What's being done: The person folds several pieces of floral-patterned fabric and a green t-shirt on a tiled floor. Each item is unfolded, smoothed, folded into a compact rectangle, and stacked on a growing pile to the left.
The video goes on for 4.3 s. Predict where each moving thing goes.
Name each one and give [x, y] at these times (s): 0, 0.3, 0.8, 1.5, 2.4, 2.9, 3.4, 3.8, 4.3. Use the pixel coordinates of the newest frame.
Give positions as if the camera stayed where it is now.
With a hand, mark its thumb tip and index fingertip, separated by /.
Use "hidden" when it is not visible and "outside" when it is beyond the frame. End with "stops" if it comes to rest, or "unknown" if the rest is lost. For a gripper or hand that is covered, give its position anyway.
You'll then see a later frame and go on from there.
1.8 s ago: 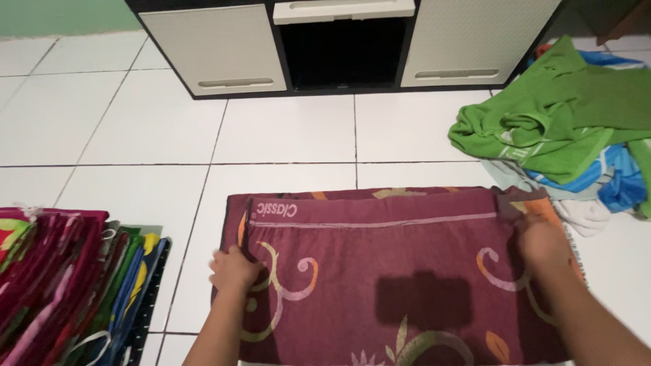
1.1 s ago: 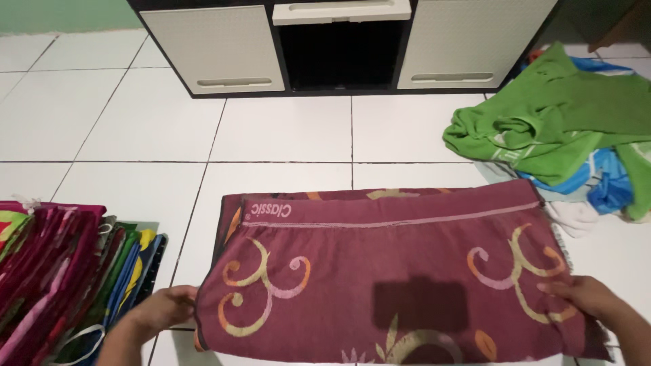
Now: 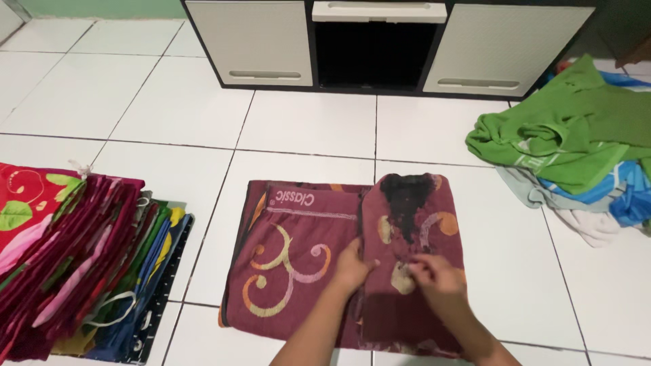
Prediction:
maroon floral towel: [348, 264] [340, 263] [342, 261] [346, 248] [359, 248] [356, 252] [414, 267] [413, 261] [382, 272]
left hand: [377, 257]/[367, 234] [343, 257]/[333, 236] [347, 188]/[339, 185] [331, 296]/[332, 280] [389, 225]/[376, 196] [281, 240]/[275, 228] [426, 291]/[412, 277] [371, 238]/[392, 245] [349, 265]/[326, 251]
right hand: [411, 270]/[416, 260] [409, 274]/[423, 250] [404, 273]/[419, 246] [415, 259]/[423, 235] [488, 309]/[469, 273] [450, 263]/[470, 253] [513, 258]/[502, 262] [415, 287]/[415, 261] [404, 279]/[415, 245]

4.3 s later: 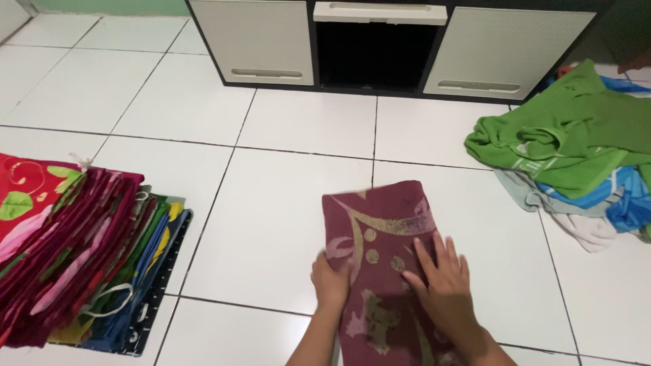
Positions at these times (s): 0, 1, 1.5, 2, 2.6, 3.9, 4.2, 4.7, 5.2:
maroon floral towel: [384, 272] [282, 248] [248, 252] [265, 240] stops
green cloth with white stripes: [570, 129] [570, 129] [570, 129] [570, 129] [570, 129] outside [639, 260] [584, 257] [619, 271]
left hand: [352, 263]/[330, 250] [249, 245]/[228, 238] [232, 238]/[209, 218] [390, 241]/[383, 212] [527, 192]/[523, 164] [522, 290]/[523, 283] [455, 317]/[460, 301] [346, 204]/[344, 203] [452, 204]/[478, 239]
right hand: [406, 279]/[418, 245] [312, 266]/[327, 243] [275, 285]/[292, 240] [422, 240]/[426, 228] [572, 161]/[581, 150] [536, 283]/[538, 251] [511, 302]/[510, 311] [494, 275]/[496, 260] [527, 183]/[521, 181]

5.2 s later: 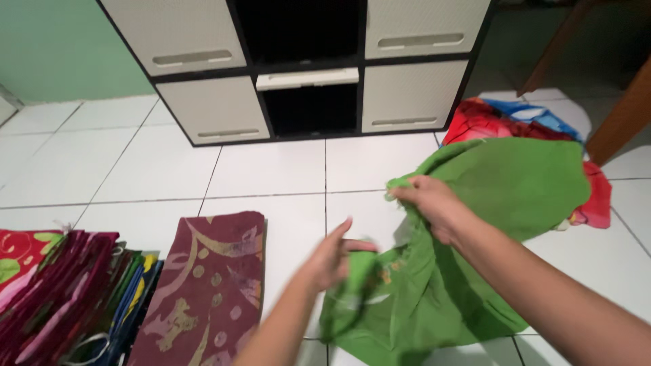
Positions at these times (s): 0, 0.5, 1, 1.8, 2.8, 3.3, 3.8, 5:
green cloth with white stripes: [458, 254] [453, 270] [438, 293] [440, 289] [463, 217] [463, 157] [461, 185] [332, 247]
left hand: [346, 222]/[373, 247] [367, 221]/[372, 210] [361, 244]/[371, 244] [408, 217]/[405, 202] [418, 215]/[415, 187] [280, 159]/[281, 151] [234, 161]/[228, 164] [186, 163]/[202, 165]
right hand: [399, 195]/[399, 195] [429, 339]/[458, 339] [424, 234]/[424, 223] [411, 226]/[394, 187] [524, 65]/[516, 51] outside outside [428, 269]/[434, 262]

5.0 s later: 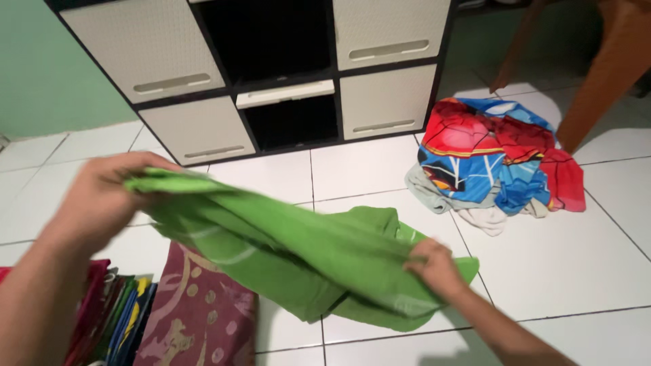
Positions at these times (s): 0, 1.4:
green cloth with white stripes: [315, 254] [356, 100]
right hand: [408, 267]/[414, 260] [512, 82]/[510, 77]

